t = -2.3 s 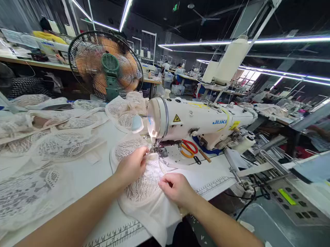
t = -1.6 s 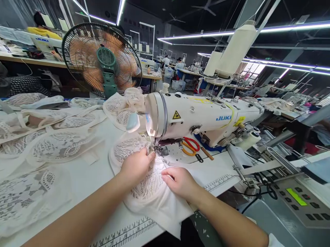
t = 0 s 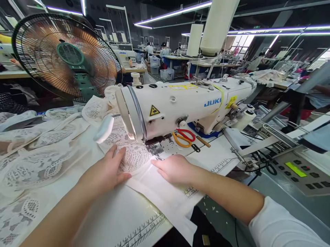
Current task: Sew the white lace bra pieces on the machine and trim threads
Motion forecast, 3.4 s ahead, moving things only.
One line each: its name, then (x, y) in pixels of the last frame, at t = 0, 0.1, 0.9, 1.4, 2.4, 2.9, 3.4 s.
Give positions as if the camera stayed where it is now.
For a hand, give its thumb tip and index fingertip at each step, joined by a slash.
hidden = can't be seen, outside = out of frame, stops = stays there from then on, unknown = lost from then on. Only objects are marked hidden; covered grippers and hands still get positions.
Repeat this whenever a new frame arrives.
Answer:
white lace bra: (134, 158) (134, 157) (131, 148) (128, 147) (124, 143) (122, 142) (121, 141)
left hand: (127, 171)/(122, 150) (126, 168)/(122, 147) (122, 152)/(119, 143) (155, 198)/(163, 184) (149, 180)/(149, 175) unknown
right hand: (159, 171)/(152, 163) (160, 170)/(152, 161) (177, 183)/(168, 180) (184, 189)/(175, 191) (166, 174)/(158, 169) (165, 174)/(153, 160) (165, 179)/(152, 157)

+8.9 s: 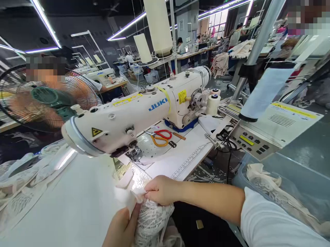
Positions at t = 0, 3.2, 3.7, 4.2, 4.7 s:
white lace bra: (150, 216) (157, 219) (155, 216) (147, 214) (136, 208)

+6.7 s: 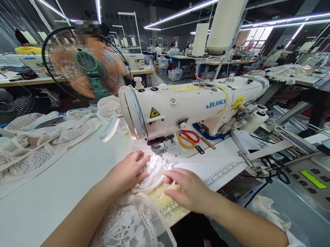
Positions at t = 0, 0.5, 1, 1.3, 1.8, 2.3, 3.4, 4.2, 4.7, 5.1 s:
white lace bra: (139, 196) (139, 194) (138, 188) (137, 185) (132, 190) (131, 188) (138, 187) (142, 180) (139, 176) (142, 172)
left hand: (147, 171)/(150, 159) (144, 176)/(154, 175) (154, 176)/(154, 180) (151, 171)/(157, 174) (147, 161)/(153, 162) (137, 155)/(146, 154) (143, 162)/(144, 165) (141, 164)/(149, 158) (134, 159)/(138, 162) (140, 194)/(138, 166)
right hand: (166, 193)/(158, 177) (167, 174)/(169, 177) (163, 167)/(165, 173) (161, 168)/(160, 170) (162, 167)/(160, 168) (164, 168)/(160, 169) (158, 186)/(165, 194) (162, 175)/(169, 184) (161, 174)/(161, 178) (169, 184)/(163, 177)

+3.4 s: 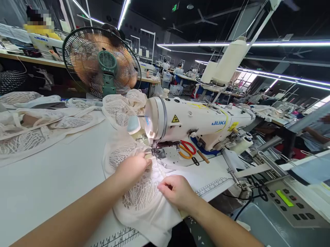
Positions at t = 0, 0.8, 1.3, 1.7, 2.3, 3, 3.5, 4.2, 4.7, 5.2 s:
white lace bra: (138, 185) (142, 180) (141, 175) (144, 171) (141, 159) (141, 148) (140, 141) (138, 141) (137, 139) (135, 139)
left hand: (146, 161)/(145, 166) (143, 164)/(150, 160) (140, 157)/(141, 162) (140, 192)/(139, 166) (133, 168)/(133, 149) (132, 151)/(131, 141) (152, 160)/(151, 160) (156, 191)/(162, 181) (148, 174)/(159, 173) unknown
right hand: (159, 187)/(165, 196) (163, 177)/(170, 186) (163, 176)/(161, 180) (168, 187)/(162, 180) (161, 175)/(156, 165) (164, 175)/(161, 166) (180, 193)/(175, 193) (174, 185)/(172, 186) (171, 178)/(163, 173) (170, 182)/(159, 163)

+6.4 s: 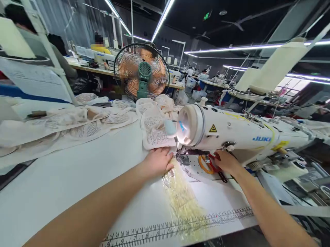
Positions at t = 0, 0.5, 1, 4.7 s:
white lace bra: (82, 132) (82, 132) (79, 136) (138, 226)
black thread snips: (222, 176) (221, 179) (227, 183) (246, 185)
left hand: (174, 165)/(173, 154) (172, 170)/(171, 158) (99, 147)/(98, 142) outside
right hand: (216, 158)/(214, 161) (207, 166)/(210, 168) (218, 180)/(216, 174) outside

